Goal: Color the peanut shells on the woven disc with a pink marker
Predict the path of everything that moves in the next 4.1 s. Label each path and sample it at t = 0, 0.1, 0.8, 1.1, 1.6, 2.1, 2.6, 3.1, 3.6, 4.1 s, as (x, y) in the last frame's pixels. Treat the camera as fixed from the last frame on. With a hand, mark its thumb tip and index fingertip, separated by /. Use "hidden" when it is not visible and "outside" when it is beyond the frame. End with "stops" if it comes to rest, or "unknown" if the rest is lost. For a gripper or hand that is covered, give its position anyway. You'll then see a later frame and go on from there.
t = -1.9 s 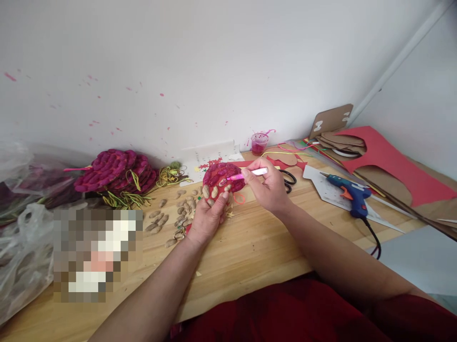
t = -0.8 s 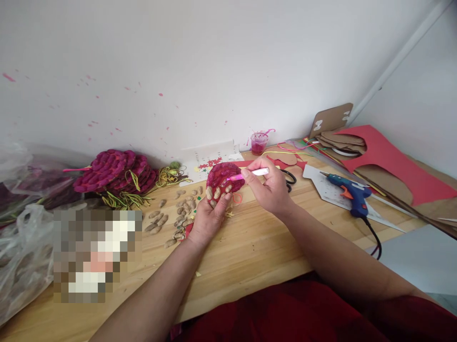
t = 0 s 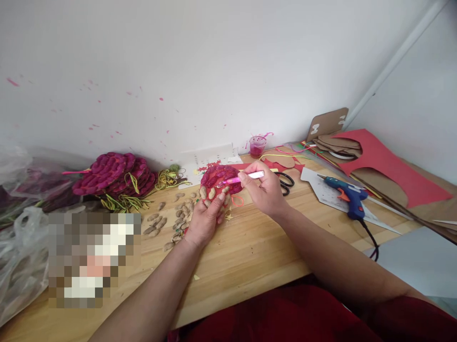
white and pink marker: (243, 179) (245, 176) (265, 132) (263, 135) (264, 133) (267, 135) (231, 185) (234, 182) (231, 185) (231, 187)
left hand: (227, 192)/(225, 194) (226, 192)/(222, 197) (227, 192)/(219, 198) (227, 192)/(220, 201) (227, 191)/(215, 210) (226, 192)/(218, 204) (228, 192)/(221, 206) (228, 194)/(226, 201) (227, 192)/(220, 208) (227, 192)/(220, 207)
right hand: (240, 172)/(245, 177) (241, 172)/(246, 176) (261, 132)/(263, 135) (256, 136)/(260, 139) (259, 131)/(263, 135) (261, 125)/(265, 136) (229, 183)/(229, 183) (229, 183)/(230, 183) (229, 183)/(230, 184) (227, 186)/(228, 188)

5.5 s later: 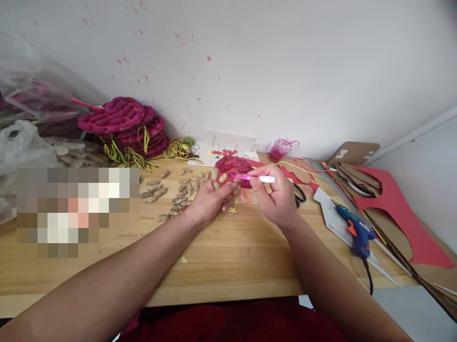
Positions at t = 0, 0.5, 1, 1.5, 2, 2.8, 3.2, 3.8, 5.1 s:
white and pink marker: (253, 178) (257, 175) (256, 176) (257, 175) (256, 177) (258, 176) (259, 175) (260, 175) (263, 174)
right hand: (253, 177)/(251, 177) (256, 175)/(254, 175) (257, 175)/(255, 173) (257, 174)/(255, 173) (255, 176)/(253, 176) (259, 175)/(259, 175) (260, 174)/(260, 175) (260, 174)/(261, 175) (264, 172)/(264, 175)

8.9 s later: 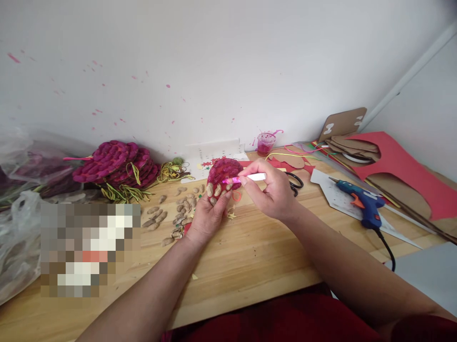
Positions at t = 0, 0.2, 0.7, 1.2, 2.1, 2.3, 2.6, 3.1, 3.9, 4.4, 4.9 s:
white and pink marker: (245, 179) (247, 177) (243, 180) (244, 178) (243, 181) (245, 180) (246, 177) (251, 171) (254, 168) stops
right hand: (244, 176)/(244, 179) (244, 176)/(244, 178) (242, 179)/(241, 181) (244, 176)/(244, 178) (242, 179)/(242, 182) (241, 179)/(242, 181) (244, 175)/(245, 179) (249, 170)/(249, 171) (250, 166)/(254, 170) stops

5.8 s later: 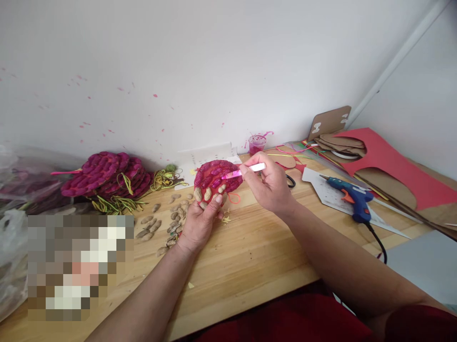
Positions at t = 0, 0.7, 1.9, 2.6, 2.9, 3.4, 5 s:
white and pink marker: (243, 171) (243, 172) (242, 173) (241, 173) (241, 172) (243, 173) (267, 129)
left hand: (223, 195)/(221, 195) (225, 195)/(222, 194) (225, 195)/(223, 194) (224, 194)/(222, 190) (224, 195)/(219, 197) (221, 191)/(214, 195) (224, 192)/(208, 212)
right hand: (241, 168)/(245, 172) (240, 168)/(244, 173) (241, 168)/(243, 172) (240, 169)/(243, 173) (241, 168)/(244, 172) (242, 168)/(245, 172) (265, 126)/(267, 129)

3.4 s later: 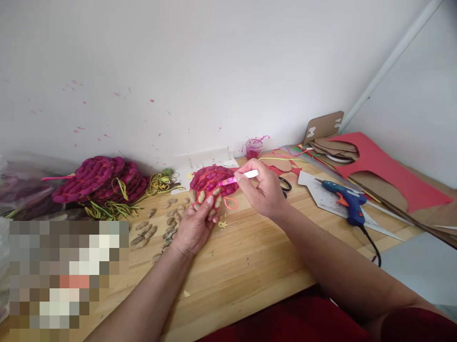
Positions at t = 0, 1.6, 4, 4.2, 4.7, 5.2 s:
white and pink marker: (239, 178) (263, 134) (231, 193) stops
left hand: (217, 196)/(210, 200) (220, 197)/(204, 217) (218, 198)/(215, 220) stops
right hand: (237, 173)/(241, 177) (261, 131)/(263, 133) (226, 194)/(226, 195) stops

